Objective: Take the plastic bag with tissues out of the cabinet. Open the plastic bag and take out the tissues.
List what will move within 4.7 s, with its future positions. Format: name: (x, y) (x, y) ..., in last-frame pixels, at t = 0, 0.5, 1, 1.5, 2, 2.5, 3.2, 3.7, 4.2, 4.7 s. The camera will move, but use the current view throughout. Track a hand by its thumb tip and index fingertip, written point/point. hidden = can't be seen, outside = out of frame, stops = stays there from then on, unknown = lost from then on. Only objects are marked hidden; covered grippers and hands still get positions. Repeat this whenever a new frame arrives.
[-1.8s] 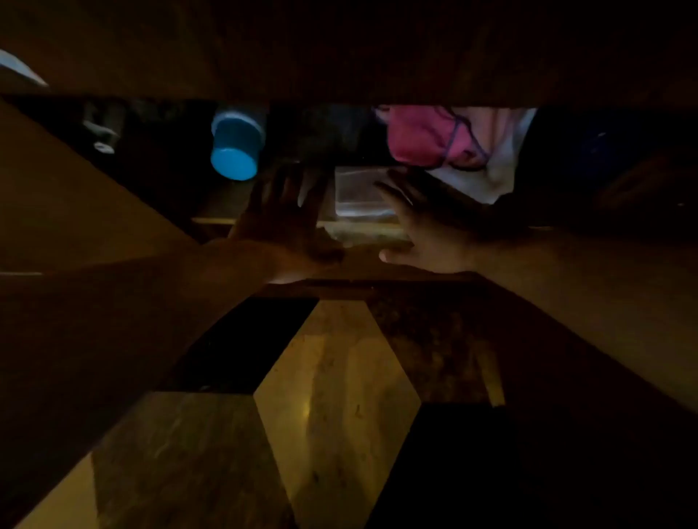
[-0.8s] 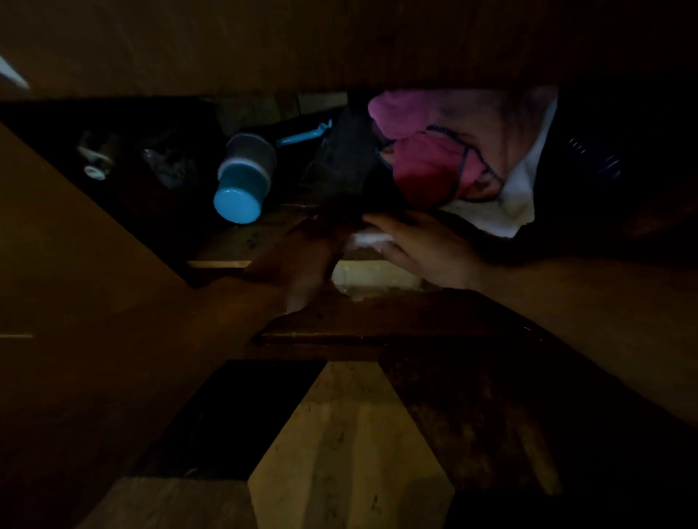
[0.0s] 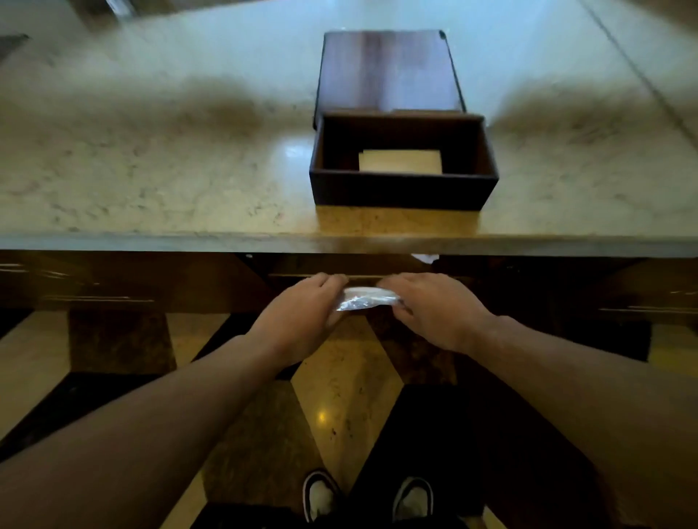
clear plastic zip bag: (366, 298) (366, 191) (303, 173) (229, 178) (250, 113) (237, 52) (224, 71) (254, 100) (253, 93) (257, 109)
stack of white tissues: (366, 297) (378, 193) (332, 213) (217, 204) (246, 123) (235, 64) hidden hidden hidden hidden
left hand: (351, 304)/(352, 277) (286, 163)/(303, 157) (172, 68)/(199, 86) (191, 88)/(210, 104) (231, 69)/(241, 80) (215, 17)/(207, 23) (225, 66)/(243, 97) (232, 69)/(250, 107) (239, 90)/(254, 113) (243, 103)/(244, 127)
right hand: (387, 298)/(374, 288) (434, 191)/(415, 176) (381, 215)/(381, 199) (280, 144)/(289, 142) (256, 63)/(256, 74) (255, 26)/(252, 27) (219, 47)/(230, 57) (243, 80)/(244, 84) (246, 88)/(250, 83) (248, 96)/(250, 98)

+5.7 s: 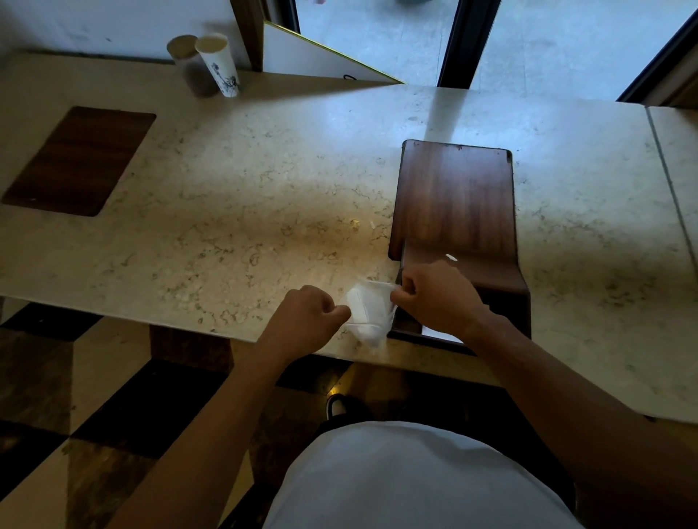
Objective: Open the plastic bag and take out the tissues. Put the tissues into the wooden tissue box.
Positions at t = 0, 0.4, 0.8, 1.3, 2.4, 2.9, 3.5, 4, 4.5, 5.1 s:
clear plastic zip bag: (370, 313) (377, 319) (374, 314) (364, 301) (380, 323) (360, 302) (333, 296) (345, 300) (367, 290) (367, 290)
stack of white tissues: (368, 309) (377, 317) (373, 313) (349, 303) (366, 321) (404, 303) (427, 295) (440, 299) (447, 306) (464, 313)
left hand: (341, 310)/(323, 327) (358, 306)/(361, 328) (358, 293)/(360, 323) (336, 287)/(337, 299) (353, 324)/(359, 306) (330, 305)/(331, 298) (320, 321)/(314, 322) (334, 339)/(320, 344) (438, 273)/(440, 285) (437, 297)/(441, 297)
right hand: (392, 288)/(414, 301) (369, 276)/(363, 281) (370, 318)/(391, 308) (380, 306)/(385, 286) (387, 321)/(386, 317) (426, 305)/(423, 287) (448, 298)/(448, 283) (461, 303)/(461, 291) (467, 309)/(464, 298) (489, 308)/(485, 309)

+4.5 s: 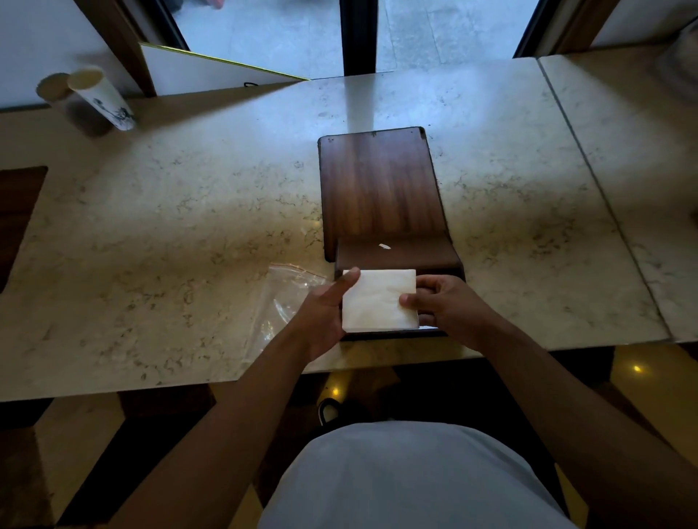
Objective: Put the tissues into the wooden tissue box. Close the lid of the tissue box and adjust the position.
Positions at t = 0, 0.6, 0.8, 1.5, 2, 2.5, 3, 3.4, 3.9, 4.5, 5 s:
stack of white tissues: (380, 300) (403, 300) (404, 300) (402, 305) (403, 305) (403, 305) (403, 305) hidden hidden hidden hidden
wooden tissue box with hinged lid: (401, 289) (401, 289) (401, 289) (401, 289) (401, 289) (404, 291) (410, 296) (408, 302) stops
left hand: (360, 272)/(369, 280) (375, 290)/(378, 290) (373, 295)/(379, 298) (375, 301)/(375, 298) (346, 253)/(347, 249) (335, 242)/(338, 245) (321, 257)/(323, 268) (332, 312)/(329, 301) (335, 310)/(340, 301) (337, 311)/(338, 299) (338, 279)/(343, 298)
right hand: (400, 298)/(397, 286) (426, 289)/(422, 290) (425, 293)/(424, 305) (426, 297)/(437, 306) (457, 243)/(451, 248) (457, 240)/(452, 244) (480, 256)/(473, 261) (473, 293)/(473, 295) (478, 293)/(472, 309) (476, 297)/(465, 301) (471, 267)/(457, 294)

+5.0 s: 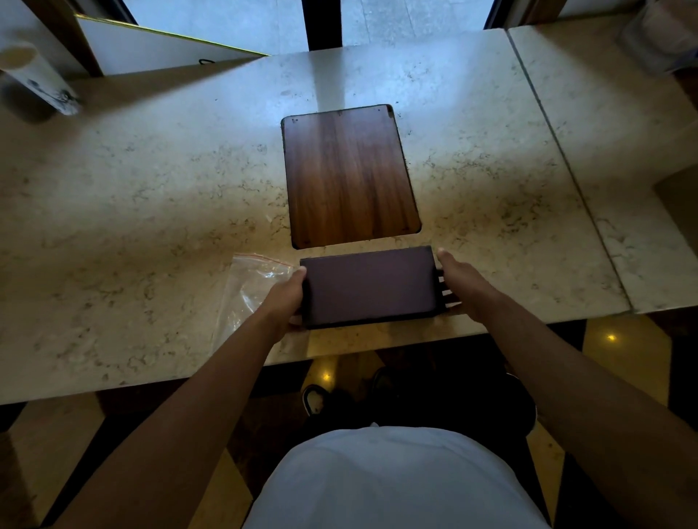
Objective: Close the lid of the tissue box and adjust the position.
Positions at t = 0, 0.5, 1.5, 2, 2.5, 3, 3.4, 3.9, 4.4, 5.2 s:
stack of white tissues: hidden hidden (372, 266) (374, 287) (374, 305) (373, 307) (373, 307) (368, 278) (364, 258) (364, 258)
wooden tissue box with hinged lid: (371, 287) (368, 272) (372, 277) (373, 297) (372, 308) (372, 310) (372, 309) (368, 280) (363, 261) (364, 263)
left hand: (303, 267)/(310, 286) (289, 227)/(308, 251) (301, 284)/(290, 260) (305, 303)/(301, 279) (309, 318)/(303, 295) (309, 301)/(300, 290) (307, 297)/(309, 293) (304, 273)/(302, 268) (304, 253)/(300, 252) (283, 243)/(276, 238)
right hand: (438, 249)/(425, 277) (446, 205)/(421, 245) (436, 268)/(441, 243) (432, 288)/(437, 267) (429, 300)/(440, 282) (429, 283)/(440, 283) (429, 282)/(434, 284) (422, 250)/(424, 254) (416, 233)/(419, 240) (381, 218)/(391, 204)

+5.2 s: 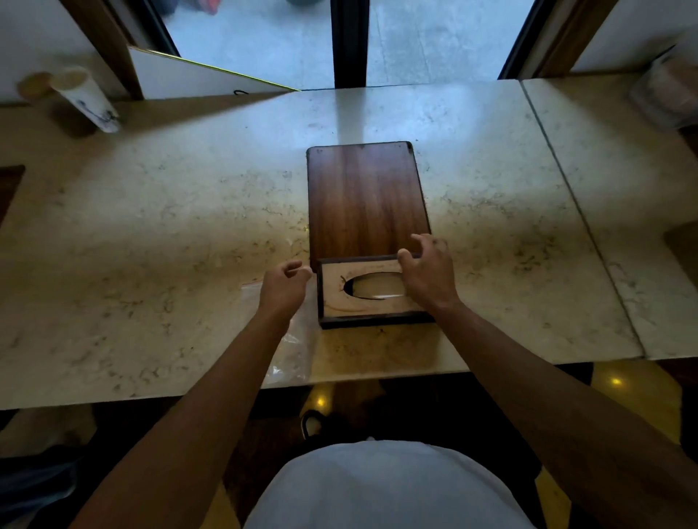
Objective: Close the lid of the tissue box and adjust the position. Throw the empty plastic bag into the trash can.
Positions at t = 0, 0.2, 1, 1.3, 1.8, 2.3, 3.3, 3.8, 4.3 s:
clear plastic zip bag: (286, 340) (286, 340) (247, 340) (236, 353) (230, 337) (266, 332) (657, 442) (615, 483) (539, 458)
left hand: (306, 267)/(299, 261) (275, 278)/(271, 274) (243, 327)/(236, 330) (236, 336)/(237, 347) (231, 335)/(240, 340) (266, 323)/(270, 323) (579, 407)/(567, 395) (577, 445)/(580, 443) (530, 435)/(518, 433)
right hand: (403, 250)/(412, 236) (354, 260)/(353, 254) (285, 323)/(294, 328) (280, 330)/(281, 340) (290, 305)/(285, 306) (327, 320)/(319, 310) (633, 447)/(655, 427) (600, 508)/(603, 506) (530, 464)/(524, 466)

